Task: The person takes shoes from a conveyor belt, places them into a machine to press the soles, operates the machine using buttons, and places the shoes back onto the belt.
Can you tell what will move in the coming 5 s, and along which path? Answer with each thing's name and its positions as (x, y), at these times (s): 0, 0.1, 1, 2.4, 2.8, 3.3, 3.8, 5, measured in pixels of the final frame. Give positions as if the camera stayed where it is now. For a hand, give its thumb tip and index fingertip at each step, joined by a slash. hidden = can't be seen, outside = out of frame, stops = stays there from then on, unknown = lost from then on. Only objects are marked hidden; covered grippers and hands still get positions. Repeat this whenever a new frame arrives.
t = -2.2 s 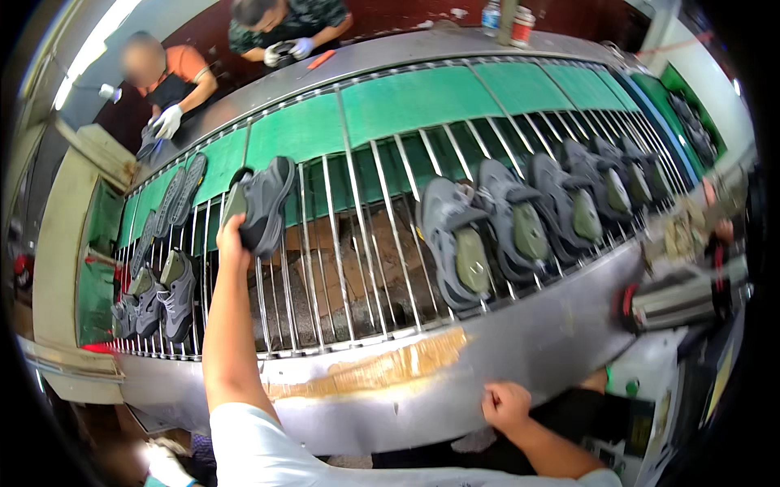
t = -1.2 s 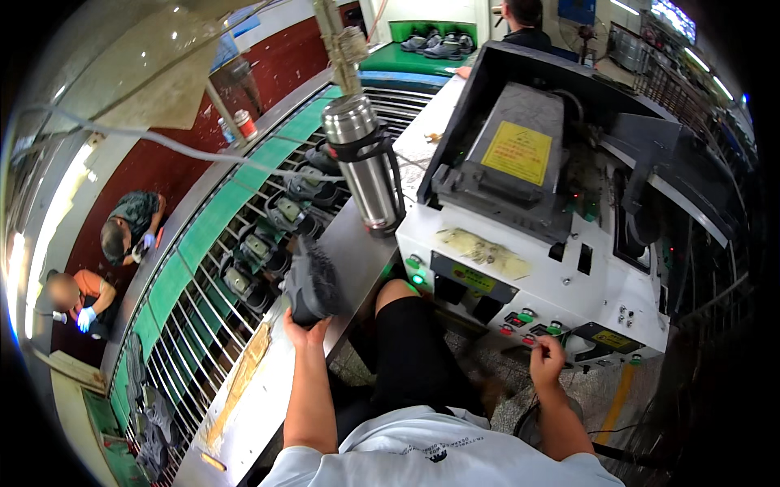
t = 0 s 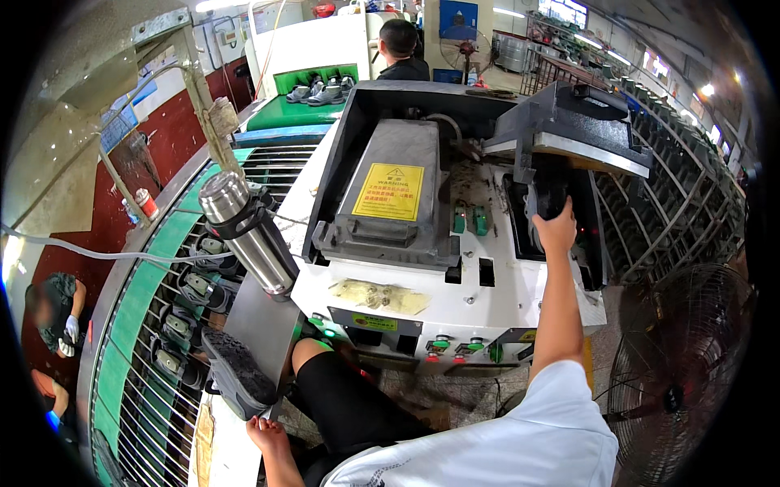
gray sneaker on green last: (238, 371) (238, 371) (238, 371) (556, 277) (539, 199) (540, 202) (533, 204) hidden
gray sneaker on green last: (550, 195) (556, 195) (186, 407) (166, 393) stops
gray sneaker on green last: hidden hidden hidden hidden hidden (403, 195) (403, 195) (416, 210)
left hand: (249, 417)/(255, 419) (252, 416)/(257, 418) (190, 456)/(188, 426) (255, 382)/(257, 380) (252, 390)/(254, 389) (263, 381)/(266, 381) (473, 361)/(475, 361) (260, 433)/(262, 432)
right hand: (539, 217)/(572, 197) (542, 231)/(578, 213) (252, 390)/(245, 374) (580, 314)/(578, 275) (544, 200)/(552, 179) (538, 216)/(552, 202) (591, 336)/(583, 344) (403, 233)/(448, 211)

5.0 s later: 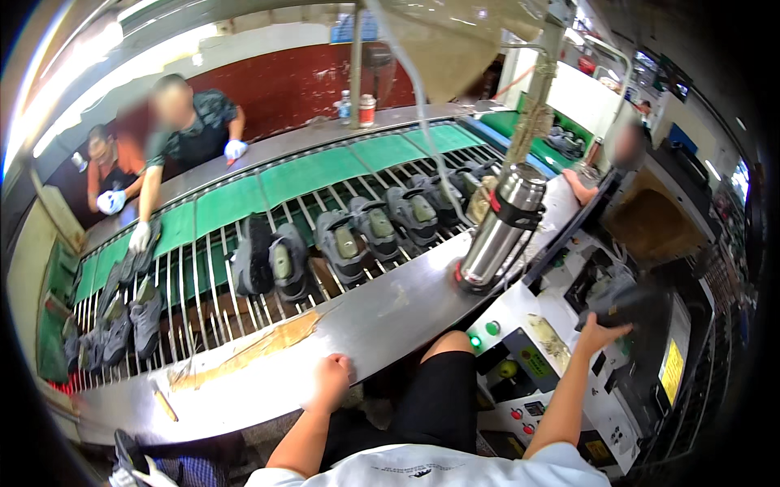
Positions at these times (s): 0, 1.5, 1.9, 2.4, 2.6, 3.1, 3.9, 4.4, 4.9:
gray sneaker on green last: (289, 261) (310, 244) (322, 249) stops
gray sneaker on green last: (619, 304) (222, 372) (222, 349) (231, 325) (247, 302) (268, 268) stops
gray sneaker on green last: (252, 256) (252, 256) (252, 253) (298, 253) (439, 293) (627, 314) (602, 277) (608, 280) hidden
left hand: (344, 361)/(346, 362) (238, 417)/(212, 405) (239, 391)/(214, 381) (239, 349)/(224, 343) (252, 316)/(233, 311) (277, 277)/(255, 270) (302, 337)/(302, 335) (473, 332)/(470, 327) (264, 326)/(260, 316)
right hand: (598, 312)/(630, 320) (296, 259)/(312, 251) (265, 259)/(284, 251) (355, 278)/(350, 240) (488, 352)/(498, 292) (626, 332)/(643, 318) (591, 279)/(609, 282) (534, 423)/(535, 423) (431, 406)/(433, 407)

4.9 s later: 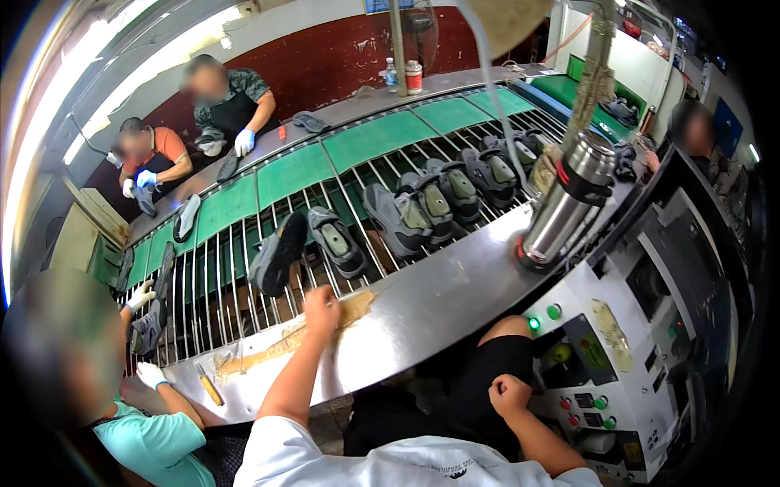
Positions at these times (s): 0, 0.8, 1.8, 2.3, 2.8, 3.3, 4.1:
gray sneaker on green last: hidden hidden hidden hidden hidden (708, 357) (684, 427)
gray sneaker on green last: (336, 242) (336, 242) (336, 242) (342, 238) (341, 240) (353, 235) (353, 235)
gray sneaker on green last: (278, 253) (287, 298) (455, 311) stops
left hand: (333, 300)/(330, 289) (290, 304)/(280, 278) (458, 277)/(434, 248) (359, 243)/(326, 227) (341, 245)/(322, 222) (376, 331)/(377, 331) (422, 355)/(419, 340)
right hand: (496, 385)/(498, 386) (491, 384)/(494, 386) (497, 384)/(499, 384) (503, 383)/(504, 384) (516, 393)/(517, 392) (702, 370)/(719, 373) (666, 426)/(673, 425)

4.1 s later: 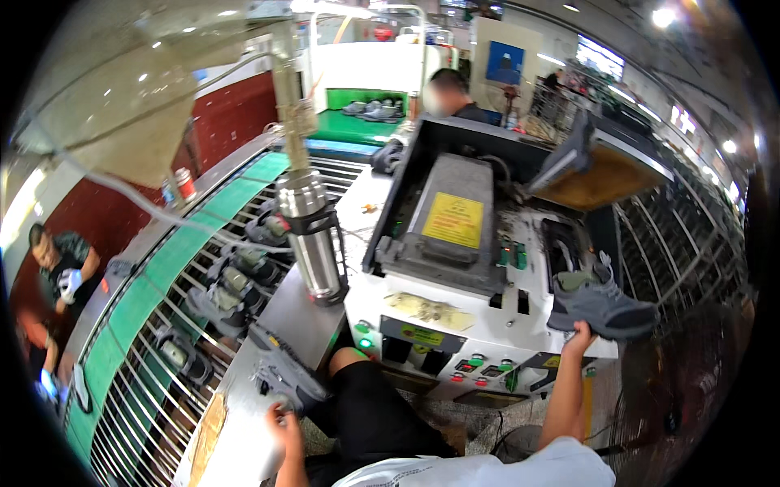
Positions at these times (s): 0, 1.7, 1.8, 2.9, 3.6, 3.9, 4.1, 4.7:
gray sneaker on green last: (601, 308) (163, 383) (171, 377) stops
gray sneaker on green last: (286, 368) (339, 401) (360, 398) (574, 239) (581, 247) (581, 247) (581, 247) hidden
left hand: (291, 414)/(281, 403) (182, 390)/(164, 390) (187, 388)/(168, 388) (254, 403)/(252, 408) (502, 399)/(500, 400) (479, 387)/(478, 386) (366, 391)/(369, 390) (278, 434)/(270, 426)
right hand: (579, 322)/(588, 315) (388, 411)/(368, 387) (417, 412)/(400, 387) (562, 246)/(577, 230) (604, 386)/(597, 393) (581, 383)/(575, 392) (473, 419)/(464, 414) (445, 213)/(481, 196)

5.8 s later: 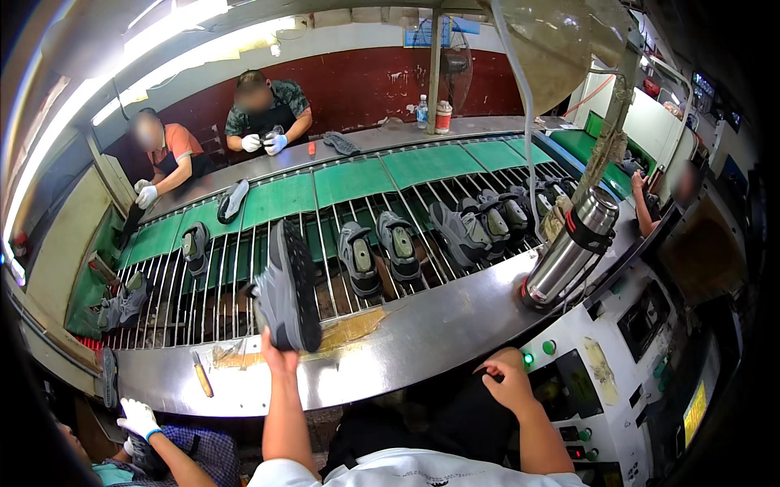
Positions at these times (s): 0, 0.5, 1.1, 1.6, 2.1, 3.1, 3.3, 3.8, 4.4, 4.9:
gray sneaker on green last: (286, 286) (311, 260) (319, 263) stops
gray sneaker on green last: (196, 247) (196, 247) (196, 247) (198, 242) (191, 245) (278, 356) (385, 390) (640, 358) (645, 319) (647, 312)
left hand: (265, 326)/(277, 313) (319, 276)/(303, 269) (211, 269)/(192, 271) (188, 266)/(183, 262) (204, 268)/(181, 267) (274, 382)/(284, 363) (344, 425)/(356, 395) (427, 385)/(437, 388) (410, 370)/(410, 368) (440, 363)/(444, 356)
right hand: (484, 378)/(486, 365) (468, 403)/(468, 402) (382, 375)/(384, 376) (379, 380)/(380, 380) (378, 377)/(380, 377) (373, 379)/(381, 356) (409, 406)/(412, 379) (651, 365)/(669, 355) (648, 306)/(668, 307) (658, 346)/(668, 344)

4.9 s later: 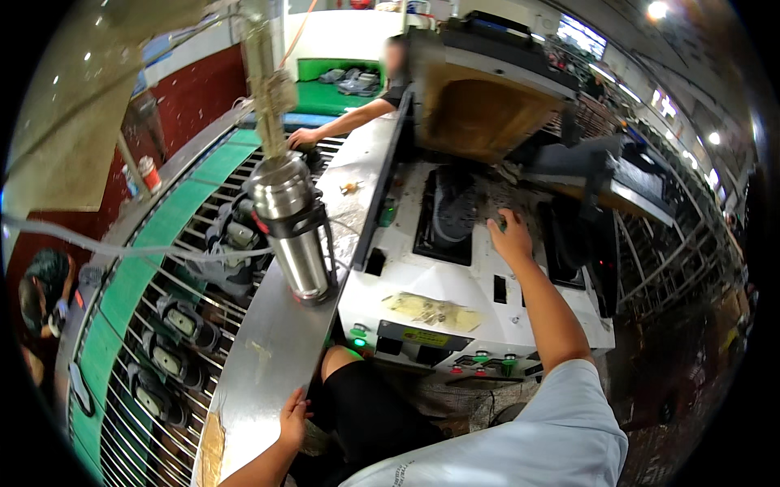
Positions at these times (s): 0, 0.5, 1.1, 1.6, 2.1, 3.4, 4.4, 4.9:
gray sneaker on green last: (565, 237) (570, 232) (604, 260) (442, 338) (163, 469) hidden hidden hidden
left hand: (303, 401)/(303, 390) (337, 369)/(345, 366) (281, 420)/(284, 418) (345, 465)/(331, 403) outside/(169, 482) (212, 460)/(201, 459) (208, 463)/(200, 462) (206, 462)/(197, 461)
right hand: (494, 223)/(506, 211) (561, 239)/(584, 220) (585, 278)/(611, 273) (458, 381)/(441, 358) (367, 384)/(359, 376) (447, 415)/(447, 414) (410, 415)/(399, 397) outside

